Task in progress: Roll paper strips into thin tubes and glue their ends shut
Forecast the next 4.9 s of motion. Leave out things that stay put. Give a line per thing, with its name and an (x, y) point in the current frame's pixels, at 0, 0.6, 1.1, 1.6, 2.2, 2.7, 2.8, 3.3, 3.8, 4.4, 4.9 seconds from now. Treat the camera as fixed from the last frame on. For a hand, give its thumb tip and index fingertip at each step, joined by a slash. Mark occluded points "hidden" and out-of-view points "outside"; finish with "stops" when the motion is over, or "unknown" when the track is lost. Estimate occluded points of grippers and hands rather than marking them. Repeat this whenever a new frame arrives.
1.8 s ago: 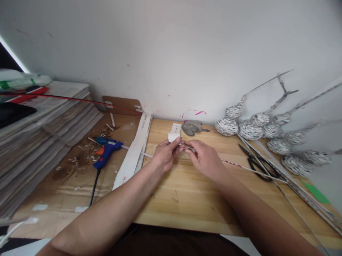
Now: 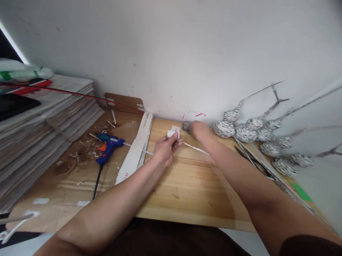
white paper tube with red print: (206, 153) (219, 161) (221, 163) (222, 164) (222, 162) stops
right hand: (189, 129)/(190, 129) (184, 146)/(183, 142) (185, 145)/(184, 147) (184, 146)/(184, 148) (184, 145)/(184, 148) (184, 145)/(184, 147) (184, 145)/(184, 149) (183, 146)/(184, 147) stops

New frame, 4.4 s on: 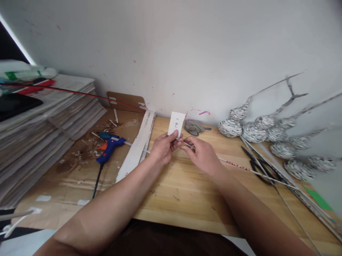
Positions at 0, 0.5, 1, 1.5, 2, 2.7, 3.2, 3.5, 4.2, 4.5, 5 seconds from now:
white paper tube with red print: (228, 163) (229, 163) (229, 164) (230, 164) (232, 166) (233, 166) (236, 167) (231, 195) (134, 208) (125, 225) (125, 226)
blue hot glue gun: (111, 144) (111, 144) (111, 144) (111, 144) (111, 144) (111, 144) (111, 144) (111, 144) (109, 141) (103, 136) (60, 86)
left hand: (178, 132)/(178, 133) (180, 135)/(181, 135) (178, 133)/(179, 133) (177, 132)/(177, 132) (176, 131)/(177, 132) (176, 131)/(177, 132) (177, 130)/(178, 129) (150, 140)/(152, 138) (59, 199)/(57, 194) (43, 209)/(50, 201) (49, 210)/(53, 198)
right hand: (185, 145)/(185, 146) (187, 144)/(185, 146) (187, 144)/(186, 146) (186, 144)/(187, 146) (187, 143)/(187, 148) (188, 143)/(188, 147) (189, 141)/(190, 148) (167, 154)/(169, 162) (91, 150)/(108, 158) (87, 146)/(99, 155) (19, 132)/(54, 123)

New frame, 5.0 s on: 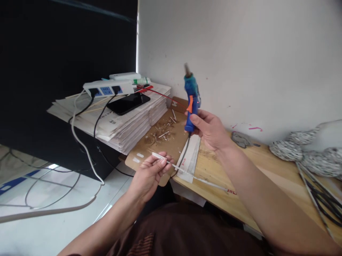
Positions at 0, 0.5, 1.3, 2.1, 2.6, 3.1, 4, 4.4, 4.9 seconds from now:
white paper tube with red print: (211, 184) (207, 188) (205, 188) (205, 187) (205, 186) (205, 187) (204, 186) (204, 186) (203, 191)
blue hot glue gun: (192, 96) (203, 133) (208, 150) (206, 153) (211, 152) (204, 154) (203, 151) (203, 151) (188, 127)
left hand: (167, 160)/(165, 154) (169, 153)/(165, 148) (177, 147)/(173, 142) (177, 147)/(173, 141) (175, 147)/(172, 141) (175, 149)/(173, 141) (174, 149)/(172, 140) (173, 149)/(171, 140) (165, 154)/(161, 149)
right hand: (190, 116)/(188, 115) (196, 147)/(195, 144) (198, 161)/(195, 154) (199, 162)/(199, 156) (201, 161)/(204, 158) (198, 163)/(197, 155) (194, 160)/(194, 153) (195, 160)/(195, 153) (183, 129)/(183, 134)

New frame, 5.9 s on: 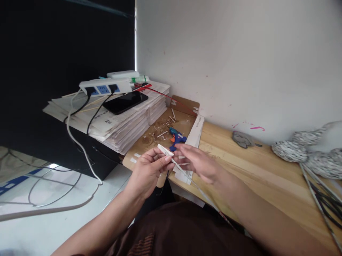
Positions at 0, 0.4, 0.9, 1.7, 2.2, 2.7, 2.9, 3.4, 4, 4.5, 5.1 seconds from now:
white paper tube with red print: (207, 198) (195, 163) (205, 168) (211, 171) (208, 168) (207, 169) (205, 167) (207, 169) (201, 175) (170, 176) (152, 168)
left hand: (172, 157)/(169, 154) (190, 156)/(188, 155) (202, 162)/(198, 159) (208, 165)/(203, 163) (204, 164)/(201, 159) (201, 161)/(197, 159) (201, 160)/(196, 159) (201, 161)/(196, 160) (193, 167)/(189, 162) (160, 169)/(155, 166) (141, 169)/(142, 166)
right hand: (179, 145)/(174, 147) (196, 168)/(196, 169) (208, 172)/(210, 182) (208, 176)/(207, 161) (214, 174)/(206, 165) (216, 177)/(206, 166) (216, 179)/(205, 166) (215, 180)/(209, 172) (206, 179)/(196, 172) (177, 181)/(169, 177) (167, 172)/(156, 168)

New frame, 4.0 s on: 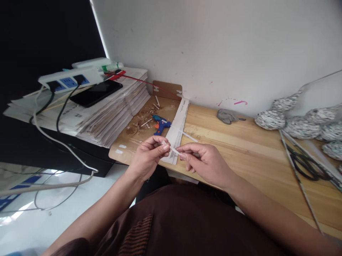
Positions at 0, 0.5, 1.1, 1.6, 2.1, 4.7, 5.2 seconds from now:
white paper tube with red print: (177, 152) (151, 159) (137, 155) (136, 156) (137, 159) (295, 162) (317, 159)
left hand: (169, 146)/(165, 143) (141, 154)/(137, 153) (126, 158)/(127, 155) (127, 157)/(129, 156) (130, 159)/(130, 158) unknown
right hand: (181, 155)/(174, 150) (158, 163)/(151, 160) (152, 157)/(141, 155) (149, 157)/(140, 156) (152, 159)/(144, 162) (302, 167)/(297, 166) (323, 164)/(309, 161)

